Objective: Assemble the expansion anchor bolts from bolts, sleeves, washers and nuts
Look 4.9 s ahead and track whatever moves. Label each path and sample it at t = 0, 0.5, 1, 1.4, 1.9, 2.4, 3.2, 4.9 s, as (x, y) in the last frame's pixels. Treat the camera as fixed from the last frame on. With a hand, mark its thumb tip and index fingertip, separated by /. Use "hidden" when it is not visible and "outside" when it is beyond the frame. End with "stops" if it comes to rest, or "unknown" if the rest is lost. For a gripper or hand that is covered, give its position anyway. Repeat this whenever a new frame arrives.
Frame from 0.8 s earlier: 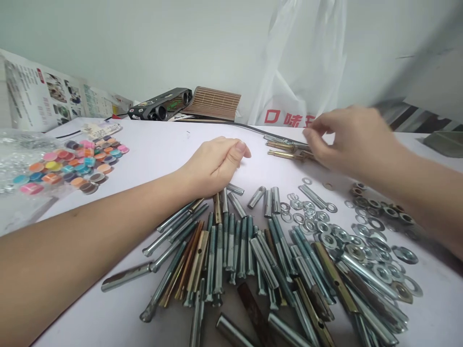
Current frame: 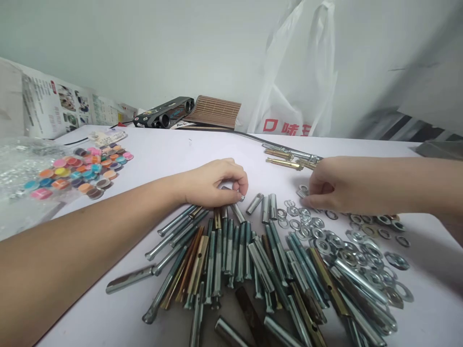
gold flared bolt: hidden hidden hidden hidden (279, 300) (270, 224) (243, 163) (250, 166)
left hand: (239, 197)/(242, 198) (242, 192)/(241, 202) (240, 191)/(239, 205) (241, 192)/(241, 205) (240, 192)/(239, 204) (245, 187)/(245, 195) (259, 178)/(252, 175) (261, 177)/(251, 181)
right hand: (305, 199)/(339, 205) (266, 227)/(307, 245) (279, 247)/(283, 247) (281, 250)/(276, 248) (277, 260)/(279, 263) (266, 190)/(260, 188) (274, 184)/(312, 198) unknown

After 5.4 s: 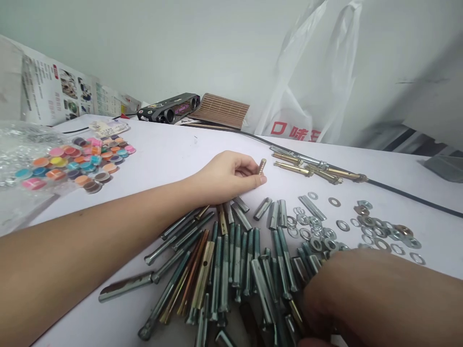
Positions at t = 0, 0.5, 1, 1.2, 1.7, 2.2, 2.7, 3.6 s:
gold expansion sleeve: (297, 316) (295, 229) (293, 144) (279, 156) (263, 176) (266, 173) (265, 174) (257, 170)
flat metal washer: (334, 201) (334, 201) (334, 201) (334, 201) (334, 201) (329, 193) (269, 166) (260, 165)
left hand: (272, 185)/(262, 184) (268, 189)/(264, 186) (270, 190)/(267, 188) (271, 190)/(268, 189) (272, 193)/(269, 182) (280, 185)/(271, 180) (278, 188)/(271, 182) (273, 182)/(263, 172)

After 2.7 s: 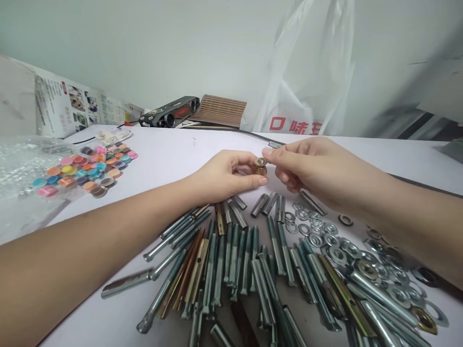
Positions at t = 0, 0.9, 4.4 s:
left hand: (273, 184)/(268, 178) (268, 178)/(259, 169) (273, 187)/(265, 183)
right hand: (259, 151)/(283, 177) (295, 218)/(301, 209) unknown

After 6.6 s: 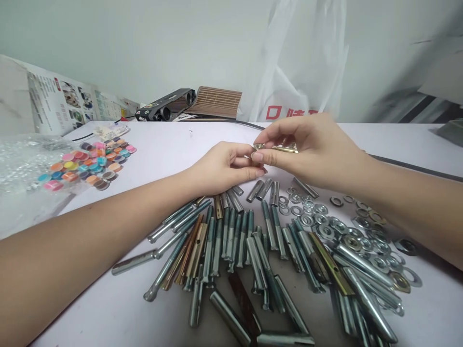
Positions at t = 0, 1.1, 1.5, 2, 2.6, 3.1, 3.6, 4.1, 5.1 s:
gold flared bolt: (255, 155) (255, 155) (255, 156) (254, 156) (255, 158) (255, 160) (256, 160) (256, 160) (279, 144)
gold expansion sleeve: hidden hidden hidden hidden (254, 161) (255, 163) (255, 164) (255, 164) (278, 144)
left hand: (268, 176)/(264, 171) (267, 176)/(255, 178) (268, 176)/(254, 176) (267, 174)/(255, 176) (266, 175)/(256, 176) (270, 180)/(260, 175) unknown
right hand: (251, 161)/(254, 154) (251, 159)/(243, 154) (250, 165)/(250, 138) (254, 162)/(247, 139) (266, 158)/(259, 157) (283, 148)/(271, 148) (277, 156)/(272, 156) (261, 169)/(251, 153) (286, 138)/(295, 156)

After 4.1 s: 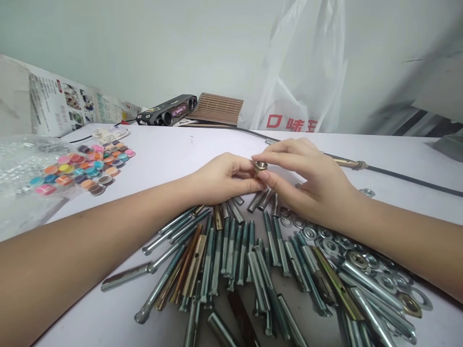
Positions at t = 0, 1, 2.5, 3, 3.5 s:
gold flared bolt: (260, 170) (281, 153) (277, 158) stops
gold expansion sleeve: (258, 173) (280, 153) (276, 158) stops
flat metal washer: (260, 167) hidden (288, 161) stops
hex nut: (261, 165) hidden (290, 161) stops
short silver flared bolt: hidden hidden (229, 168) (255, 158) (252, 159)
left hand: (268, 189)/(260, 192) (248, 139)/(252, 158) (234, 158)/(221, 172) (255, 168)/(250, 169) (243, 178)/(250, 174)
right hand: (264, 179)/(253, 161) (288, 147)/(297, 165) (223, 220)/(231, 221) (218, 211)/(249, 227) unknown

